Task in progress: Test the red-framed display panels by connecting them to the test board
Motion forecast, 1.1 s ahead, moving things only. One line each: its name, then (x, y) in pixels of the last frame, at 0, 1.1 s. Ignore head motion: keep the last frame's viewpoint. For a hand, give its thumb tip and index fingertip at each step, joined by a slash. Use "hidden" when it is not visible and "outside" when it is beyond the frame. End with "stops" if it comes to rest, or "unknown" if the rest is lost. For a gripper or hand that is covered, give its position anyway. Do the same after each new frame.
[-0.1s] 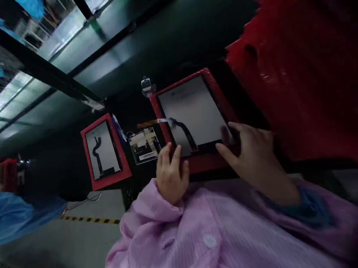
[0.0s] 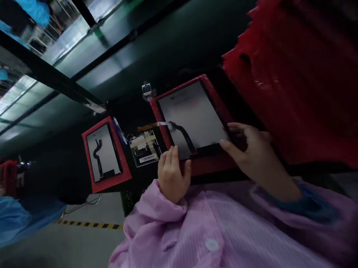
display panel with black flex cable: (191, 121) (146, 131)
left hand: (187, 160)/(178, 147) (129, 137)/(135, 136)
right hand: (221, 141)/(226, 126) (168, 151)/(168, 132)

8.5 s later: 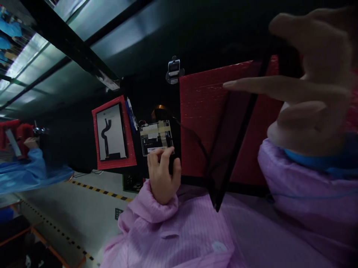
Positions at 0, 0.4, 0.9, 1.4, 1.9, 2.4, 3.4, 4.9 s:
display panel with black flex cable: (238, 130) (237, 131) (244, 118) (247, 111) (226, 115) (226, 115) (226, 115) (130, 130)
red foam sleeve: (224, 123) (224, 123) (224, 123) (224, 123) (224, 123) (224, 123) (224, 123) (127, 130)
orange test ribbon cable: (161, 109) (161, 109) (161, 109) (161, 109) (173, 107) (175, 120) hidden hidden
left hand: (179, 160)/(178, 149) (185, 156)/(170, 139) (196, 165)/(176, 142) (187, 165)/(192, 150) (174, 115)/(177, 104) (175, 117)/(173, 120) (161, 105)/(157, 94) (110, 149)/(108, 140)
right hand: (310, 103)/(222, 85) (287, 109)/(226, 81) unknown

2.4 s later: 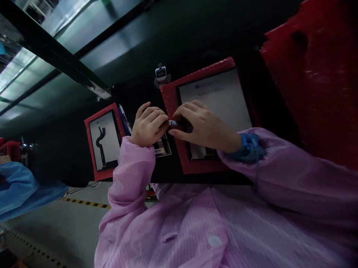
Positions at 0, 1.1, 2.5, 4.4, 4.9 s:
display panel with black flex cable: (215, 112) (215, 112) (125, 137) (102, 144) (102, 144)
red foam sleeve: (210, 118) (210, 118) (124, 135) (103, 147) (103, 147)
orange test ribbon cable: (168, 123) hidden hidden (142, 106) (142, 106)
left hand: (168, 120)/(167, 123) (154, 110)/(148, 100) (107, 158)/(104, 149) outside outside
right hand: (170, 127)/(174, 124) (207, 85)/(200, 94) (221, 77)/(219, 73) (354, 161)/(348, 165) unknown

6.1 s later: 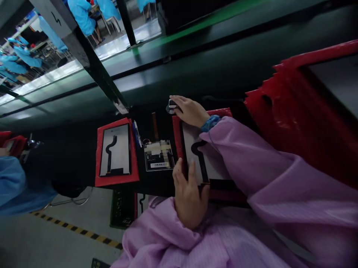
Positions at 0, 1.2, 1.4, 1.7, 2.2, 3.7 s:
display panel with black flex cable: (206, 153) (210, 143) stops
red foam sleeve: (206, 156) (210, 146) stops
blue pen: (136, 134) (136, 134) (135, 126) (136, 128) (137, 128) (286, 174)
left hand: (203, 182)/(191, 160) (142, 129)/(138, 127) (135, 131)/(133, 128) (135, 134)/(132, 127) (135, 134)/(134, 135) (217, 190)/(211, 191)
right hand: (174, 109)/(167, 96) (201, 135)/(200, 121) (200, 135)/(200, 122) (201, 136)/(200, 122) (200, 134)/(200, 119) (241, 159)/(245, 161)

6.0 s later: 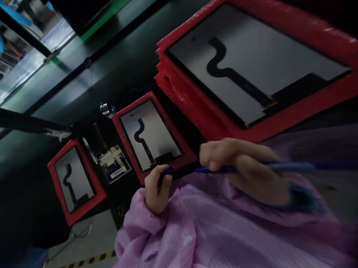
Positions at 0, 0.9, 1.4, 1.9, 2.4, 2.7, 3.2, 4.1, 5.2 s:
blue pen: hidden (163, 160) (157, 101) hidden hidden hidden hidden hidden hidden
blue pen cap: (167, 172) (153, 179) hidden hidden hidden hidden hidden hidden hidden
orange test ribbon cable: (100, 136) (100, 136) (100, 136) (92, 138) (104, 135) (116, 142) (131, 147) (134, 146) (119, 150)
left hand: (168, 175)/(170, 170) (154, 180)/(168, 179) (111, 141)/(101, 138) (93, 133)/(89, 128) (103, 136)/(110, 136) (115, 140)/(122, 145) (128, 145)/(129, 152) (130, 147)/(131, 153) (111, 157)/(113, 153)

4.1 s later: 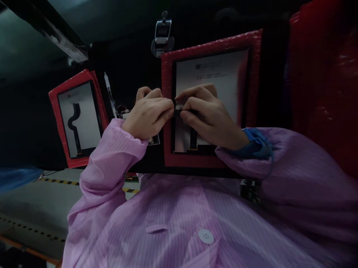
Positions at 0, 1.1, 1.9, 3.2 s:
display panel with black flex cable: (211, 103) (211, 103) (211, 103) (154, 116)
orange test ribbon cable: (172, 109) (153, 107) (145, 103) hidden
left hand: (173, 108)/(168, 118) (150, 114)/(150, 108) (169, 147)/(153, 126) (122, 106)/(140, 97)
right hand: (181, 112)/(183, 119) (182, 112)/(176, 99) (238, 107)/(235, 90) (154, 176)/(151, 128)

